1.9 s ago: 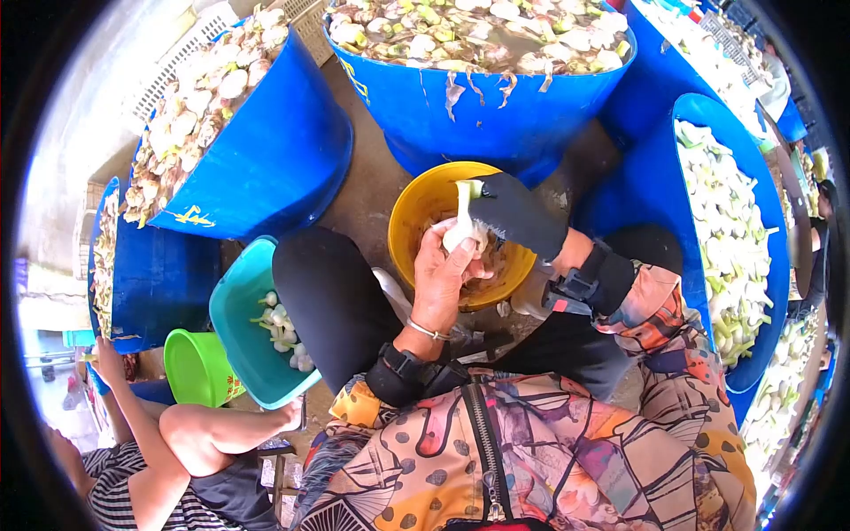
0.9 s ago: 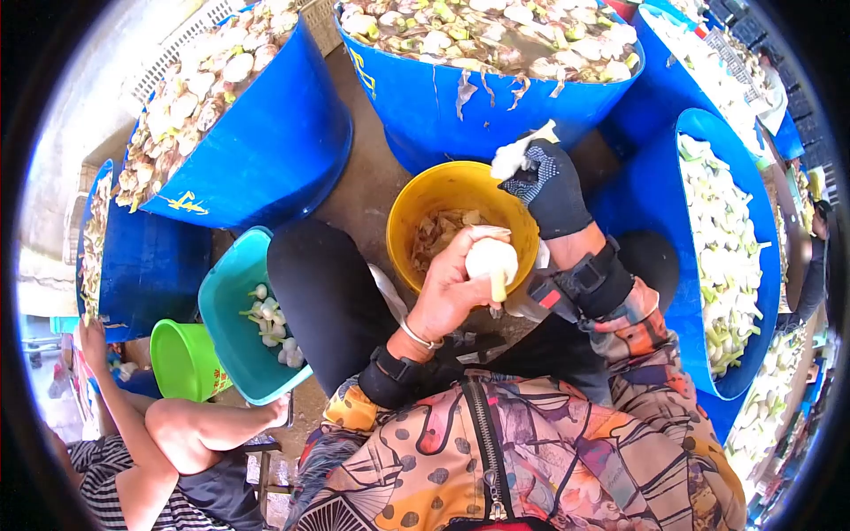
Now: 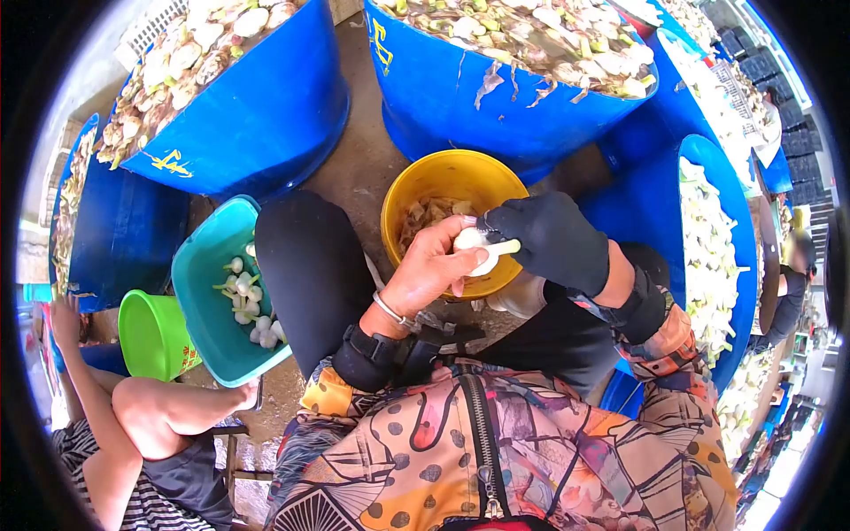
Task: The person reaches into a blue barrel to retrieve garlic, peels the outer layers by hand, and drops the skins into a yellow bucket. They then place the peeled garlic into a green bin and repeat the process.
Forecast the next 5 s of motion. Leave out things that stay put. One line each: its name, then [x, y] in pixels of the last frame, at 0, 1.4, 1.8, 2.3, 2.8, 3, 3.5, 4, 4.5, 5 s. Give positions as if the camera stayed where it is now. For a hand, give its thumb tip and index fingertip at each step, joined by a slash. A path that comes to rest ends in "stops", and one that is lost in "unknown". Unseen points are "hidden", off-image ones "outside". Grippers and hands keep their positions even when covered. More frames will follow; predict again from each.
small garlic bulb with stem: [474, 250] [442, 227] [453, 226] [454, 228] [455, 230] [450, 224] [451, 224] [463, 232] [425, 225] [243, 225]
left hand: [486, 251]/[486, 230] [430, 209]/[461, 203] [447, 218]/[455, 197] [446, 219]/[455, 197] [451, 225]/[457, 198] [439, 217]/[449, 193] [449, 223]/[454, 199] [453, 223]/[466, 201] [405, 207]/[440, 178] [216, 222]/[249, 166]
right hand: [502, 245]/[492, 231] [503, 235]/[497, 222] [476, 238]/[486, 235] [480, 232]/[482, 231] [480, 230]/[486, 221] [495, 214]/[498, 208] [479, 231]/[483, 222] [487, 221]/[489, 220] [488, 215]/[482, 201] [522, 191]/[513, 185]

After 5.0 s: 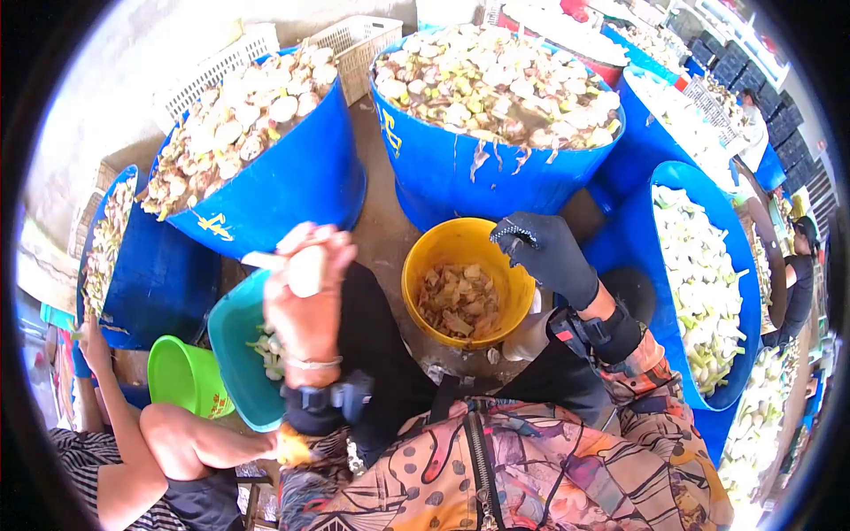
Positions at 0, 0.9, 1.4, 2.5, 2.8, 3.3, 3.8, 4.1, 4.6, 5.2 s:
small garlic bulb with stem: hidden hidden [485, 202] [468, 216] [479, 228] [481, 233] [482, 231] [473, 230] [473, 248] [479, 248]
left hand: [285, 265]/[308, 229] [498, 242]/[493, 217] [497, 209]/[491, 196] [444, 204]/[479, 212] [462, 213]/[486, 229] [462, 217]/[494, 239] [480, 228]/[487, 227] [485, 233]/[476, 222] [483, 258]/[466, 223] [487, 262]/[481, 235]
right hand: [506, 241]/[500, 237] [585, 98]/[581, 88] [501, 182]/[492, 181] [503, 198]/[489, 192] [488, 218]/[482, 213] [491, 216]/[483, 215] [496, 223]/[487, 222] [495, 221]/[485, 219] [498, 239]/[487, 223] [496, 241]/[496, 230]

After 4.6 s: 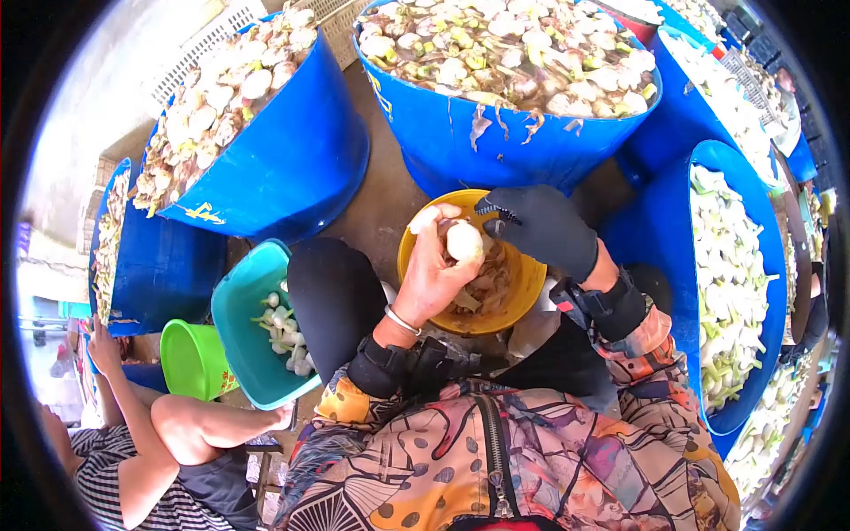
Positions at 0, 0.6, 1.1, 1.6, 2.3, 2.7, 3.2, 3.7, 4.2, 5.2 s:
small garlic bulb with stem: [464, 242] [470, 244] [447, 236] [462, 246] [477, 266] [476, 284] [491, 290] [466, 250] [476, 235] [491, 227]
left hand: [476, 255]/[456, 210] [480, 260]/[475, 225] [431, 238]/[451, 212] [464, 259]/[469, 222] [464, 277]/[477, 229] [474, 302]/[459, 223] [479, 309]/[473, 234] [463, 269]/[443, 238] [447, 255]/[444, 263] [452, 260]/[451, 258]
right hand: [496, 231]/[482, 210] [491, 236]/[492, 222] [500, 220]/[501, 215] [486, 243]/[488, 235] [493, 232]/[497, 220] [492, 249]/[481, 236] [476, 243]/[474, 243] [476, 261]/[476, 225] [496, 245]/[486, 209] [508, 229]/[498, 197]

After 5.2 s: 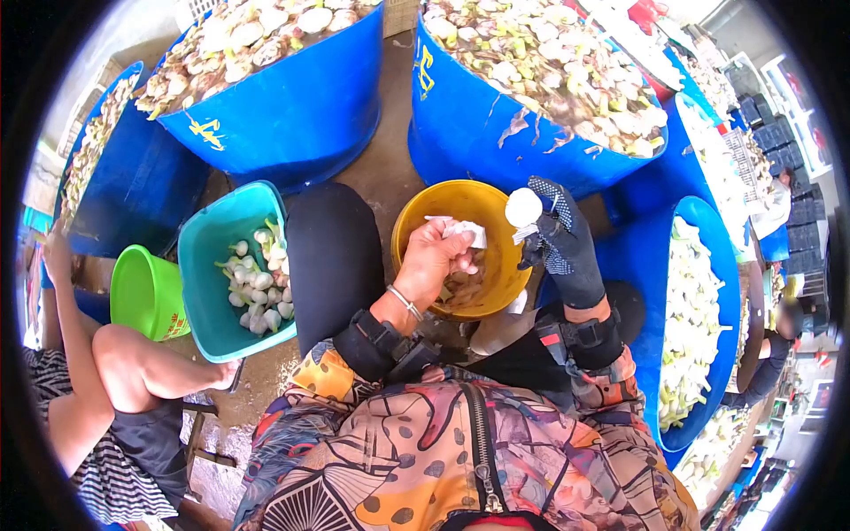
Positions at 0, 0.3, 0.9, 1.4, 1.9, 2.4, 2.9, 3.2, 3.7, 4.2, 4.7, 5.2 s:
small garlic bulb with stem: [523, 208] [430, 162] hidden hidden hidden hidden hidden hidden hidden hidden hidden hidden
large garlic bulb with stem: [592, 134] [592, 134] [592, 134] [595, 132] [567, 158] [473, 224] [472, 228] [488, 235] [494, 254] [493, 273] [493, 252] [477, 252]
left hand: [470, 233]/[468, 232] [483, 260]/[486, 256] [494, 264]/[498, 261] [490, 256]/[493, 254] [495, 229]/[507, 221] [483, 233]/[478, 206] [493, 247]/[462, 208] [486, 239]/[498, 225] [468, 226]/[509, 254] [458, 241]/[514, 278] [500, 256]/[502, 241] [491, 254]/[475, 229]
right hand: [541, 213]/[532, 186] [448, 187]/[436, 141] [612, 111]/[609, 102] [595, 125]/[586, 115] [573, 175]/[591, 145] [518, 230]/[508, 209] [508, 244]/[495, 225] [525, 231]/[507, 221] [509, 237]/[491, 224] [504, 249]/[488, 227] [506, 230]/[499, 219] [505, 234]/[496, 231]

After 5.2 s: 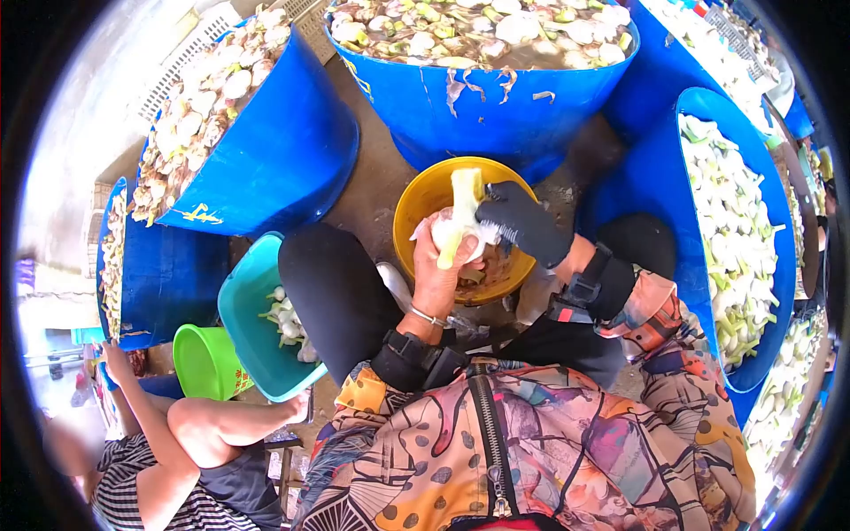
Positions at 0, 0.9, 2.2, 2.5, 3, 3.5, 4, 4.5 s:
large garlic bulb with stem: [458, 236] [459, 246] [478, 200] [488, 171] [490, 164] [505, 166] [768, 144] hidden
left hand: [471, 235]/[453, 212] [480, 265]/[460, 228] [447, 226]/[450, 234] [491, 255]/[485, 254] [480, 230]/[462, 226] [452, 221]/[461, 229] [502, 250]/[502, 253] [499, 236]/[499, 236]
right hand: [477, 209]/[469, 208] [486, 231]/[484, 221] [508, 210]/[484, 193] [516, 154]/[508, 155] [528, 142]/[520, 159] [542, 148]/[539, 160] [711, 111]/[710, 89] [521, 37]/[496, 22]

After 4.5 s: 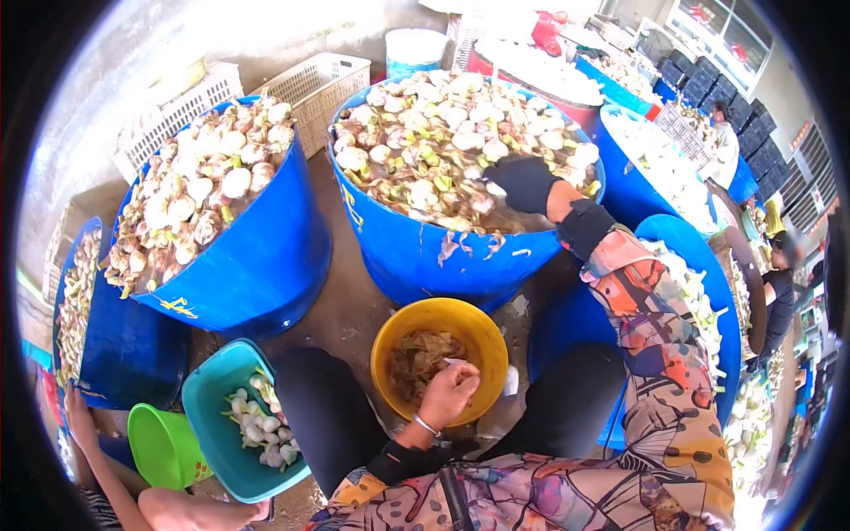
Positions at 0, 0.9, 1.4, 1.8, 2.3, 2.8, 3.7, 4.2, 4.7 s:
large purple-streaked garlic bulb: [497, 185] [436, 362] [442, 366] [452, 373] [451, 386] [451, 374] [445, 375] [463, 375] [449, 377]
left hand: [476, 377]/[475, 376] [448, 376]/[432, 341] [466, 382]/[431, 344] [415, 368]/[460, 362] [415, 369]/[467, 382] [427, 364]/[458, 366] [459, 384]/[438, 353] [454, 396]/[463, 362] [455, 396]/[444, 351]
right hand: [508, 193]/[488, 175] [489, 350]/[476, 327] [471, 363]/[460, 352] [482, 359]/[468, 346] [470, 376]/[455, 365] [469, 356]/[463, 353] [471, 357]/[460, 349] [504, 317]/[499, 306] [475, 364]/[463, 341]

